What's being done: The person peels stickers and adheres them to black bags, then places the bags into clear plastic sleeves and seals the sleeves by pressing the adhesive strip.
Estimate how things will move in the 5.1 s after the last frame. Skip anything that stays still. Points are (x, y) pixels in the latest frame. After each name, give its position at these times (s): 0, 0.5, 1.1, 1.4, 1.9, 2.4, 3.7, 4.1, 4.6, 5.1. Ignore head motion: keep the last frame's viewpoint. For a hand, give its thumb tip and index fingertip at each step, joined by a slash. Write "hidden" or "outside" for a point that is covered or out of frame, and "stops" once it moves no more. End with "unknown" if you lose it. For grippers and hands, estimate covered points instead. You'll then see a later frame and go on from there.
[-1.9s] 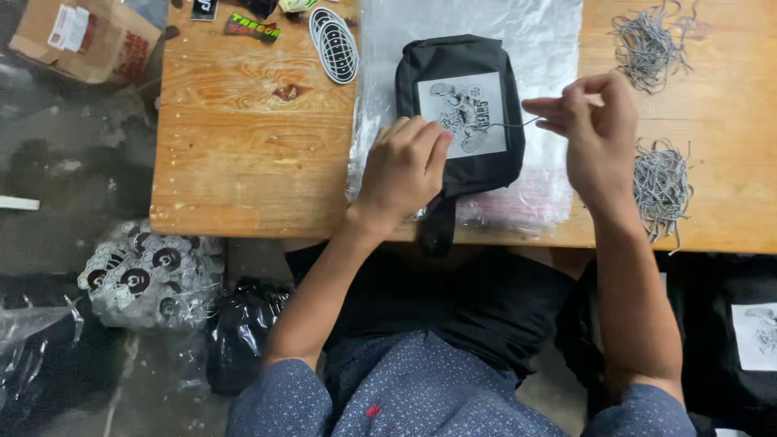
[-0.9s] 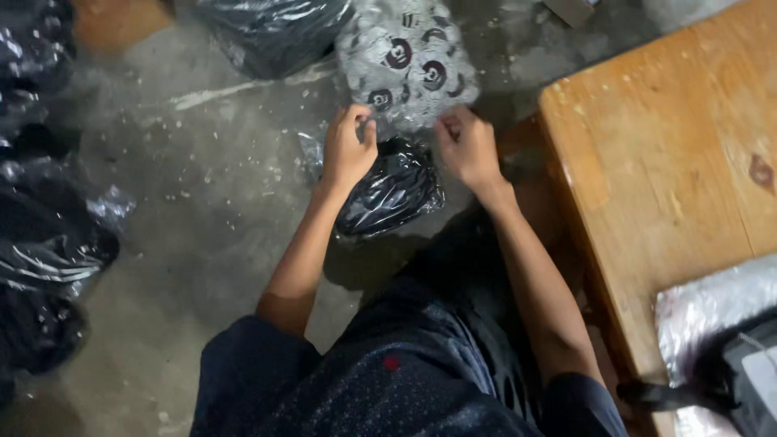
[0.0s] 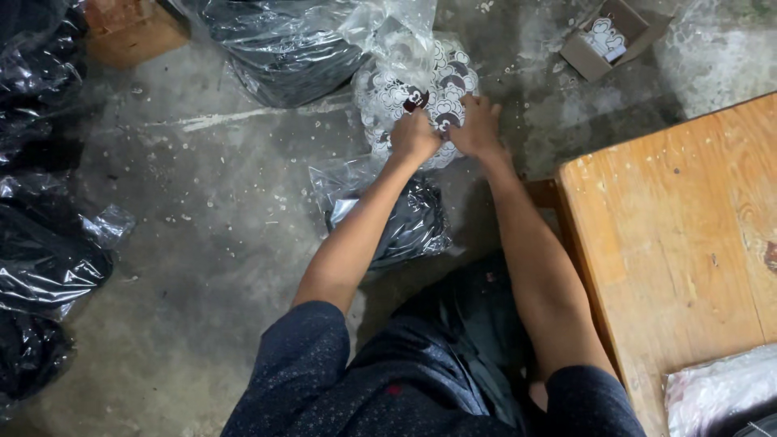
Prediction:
stack of skull-and-crossbones tags: (437, 112) (441, 104) (694, 231) (695, 211) (706, 229) stops
bunch of skull-and-crossbones tags: hidden hidden hidden hidden (394, 90) (395, 95) (460, 82) (681, 130) (734, 235) (751, 248)
single skull-and-crossbones tag: hidden hidden hidden hidden hidden hidden (494, 18) outside outside outside
left hand: (442, 136)/(429, 129) (429, 118)/(424, 104) (386, 90)/(385, 86) (376, 105)/(381, 100) (388, 104)/(367, 99) (396, 114)/(371, 91) (423, 63)/(413, 47) (659, 106)/(664, 52) (745, 228)/(753, 182) outside
right hand: (450, 129)/(461, 104) (449, 112)/(458, 94) (708, 238)/(726, 238) (699, 195)/(702, 228) (408, 102)/(417, 97) (392, 97)/(421, 87) (459, 73)/(463, 60) (697, 154)/(722, 118) (758, 251)/(759, 266) outside

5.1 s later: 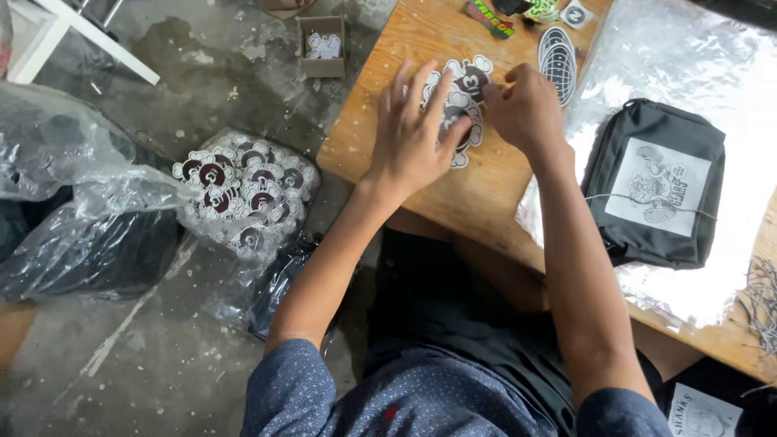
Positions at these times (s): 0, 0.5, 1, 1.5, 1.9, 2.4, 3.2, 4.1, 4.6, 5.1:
black-and-white twine piece: (649, 203) (649, 203) (681, 206) (717, 210) (727, 151) (702, 147) (677, 156) (758, 190) (695, 198) (618, 265)
bunch of skull-and-crossbones tags: (452, 112) (434, 122) stops
single skull-and-crossbones tag: (470, 83) (558, 56) outside outside outside outside outside outside outside outside
left hand: (468, 118)/(449, 72) (512, 119)/(498, 64) (759, 180)/(741, 176) (745, 177)/(738, 180) (758, 139)/(757, 138) (736, 149)/(765, 137) (710, 159)/(742, 154) (739, 197)/(759, 190) (673, 219)/(727, 207) (602, 256)/(644, 268)
right hand: (489, 84)/(508, 81) (555, 63)/(572, 68) (764, 199)/(743, 204) outside (774, 153)/outside (743, 159)/(763, 147) (717, 168)/(725, 150) outside (771, 211)/outside (679, 279)/(688, 272)

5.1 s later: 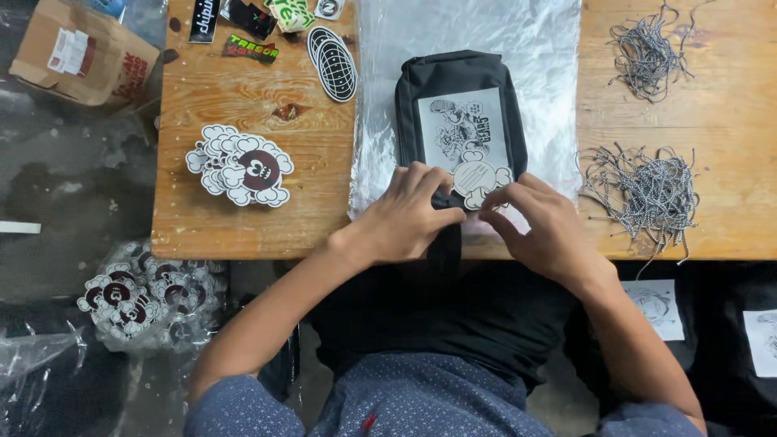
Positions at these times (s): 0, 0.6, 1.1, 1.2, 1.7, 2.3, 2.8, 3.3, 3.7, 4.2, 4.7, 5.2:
black-and-white twine piece: (471, 211) (462, 219) (470, 211) (470, 207) (484, 202) (478, 190) (472, 189) (473, 196) (473, 191) (475, 198) (474, 202) (481, 202)
left hand: (428, 220)/(462, 216) (450, 221)/(437, 223) (437, 205)/(434, 213) (432, 198)/(428, 208) (454, 178)/(454, 184) (464, 193)/(467, 183) (466, 192)/(457, 173) (468, 198)/(470, 174) (458, 187)/(481, 177) (470, 196)/(474, 197) (465, 196)/(462, 199) (478, 202)/(481, 202)
right hand: (489, 214)/(486, 206) (473, 226)/(480, 215) (495, 220)/(504, 215) (510, 215)/(512, 213) (499, 211)/(497, 203) (495, 181)/(488, 178) (477, 192)/(473, 185) (480, 191)/(475, 190) (481, 190)/(477, 192) (489, 188)/(481, 197) (486, 198)/(487, 206) (489, 198)/(485, 203)

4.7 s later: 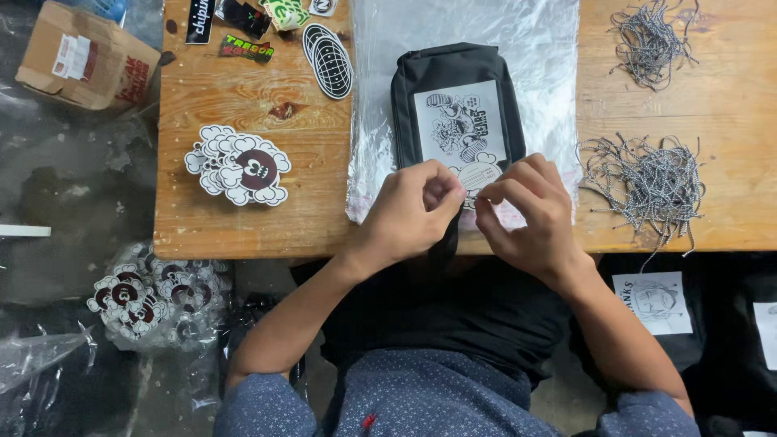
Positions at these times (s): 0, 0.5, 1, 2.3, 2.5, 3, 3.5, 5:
left hand: (461, 191)/(459, 195) (474, 197)/(478, 197) (466, 189)/(472, 188) (468, 192)/(464, 201) (475, 191)/(473, 194) (466, 185)/(472, 190) (470, 187)/(473, 191) (453, 193)/(451, 192)
right hand: (483, 193)/(483, 201) (486, 193)/(482, 198) (482, 190)/(476, 182) (484, 189)/(476, 202) (483, 186)/(478, 196) (481, 183)/(476, 188) (483, 187)/(477, 189) (503, 204)/(490, 181)

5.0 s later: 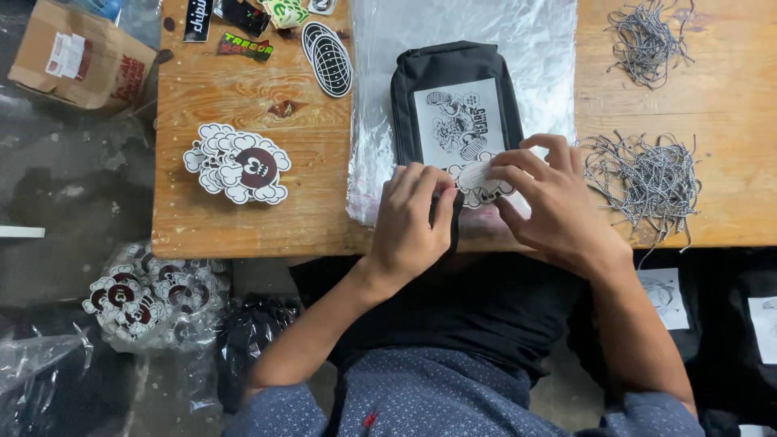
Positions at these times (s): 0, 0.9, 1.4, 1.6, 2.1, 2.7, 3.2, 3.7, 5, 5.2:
black pouch with white printed patch: (456, 120) (453, 131) (453, 131) (453, 131) (453, 131) (456, 130) (505, 106) (541, 123) (540, 254) (535, 251)
single skull-and-crossbones tag: (478, 181) (457, 145) (465, 139) (460, 133) (460, 133) (454, 133) (502, 106) (545, 137) (460, 88) (460, 88)
left hand: (454, 190)/(451, 188) (465, 231)/(443, 215) (450, 181)/(451, 146) (446, 177)/(437, 116) (449, 179)/(438, 120) (432, 119)/(391, 72) (483, 103)/(483, 91) (531, 130)/(505, 123) (461, 129)/(452, 134) (456, 108)/(447, 118)
right hand: (503, 202)/(490, 178) (442, 124)/(430, 114) (460, 146)/(462, 129) (450, 167)/(445, 113) (455, 156)/(484, 92) (475, 121)/(527, 104) (681, 135)/(592, 68) (559, 181)/(582, 144) (566, 274)/(576, 252) (561, 271)/(571, 250)

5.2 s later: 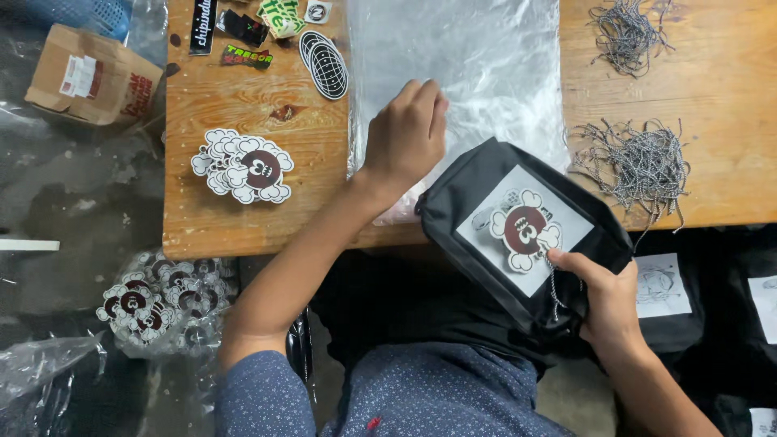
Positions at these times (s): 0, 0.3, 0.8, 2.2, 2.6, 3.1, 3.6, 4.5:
black pouch with white printed patch: (524, 233) (544, 196) (517, 136) (467, 76) (463, 64) (455, 48) (444, 66) (444, 66)
left hand: (442, 102)/(435, 112) (453, 120)/(444, 122) (450, 129)/(448, 124) (413, 204)/(412, 151) (375, 198)/(376, 159) (370, 194)/(377, 162) (363, 192)/(371, 172) (348, 241)/(388, 194)
right hand: (550, 251)/(559, 231) (565, 214)/(582, 204) (535, 163)/(559, 175) (496, 130)/(510, 118) (488, 113)/(495, 103) (521, 90)/(491, 99) (537, 138)/(517, 107) (518, 231)/(517, 199)

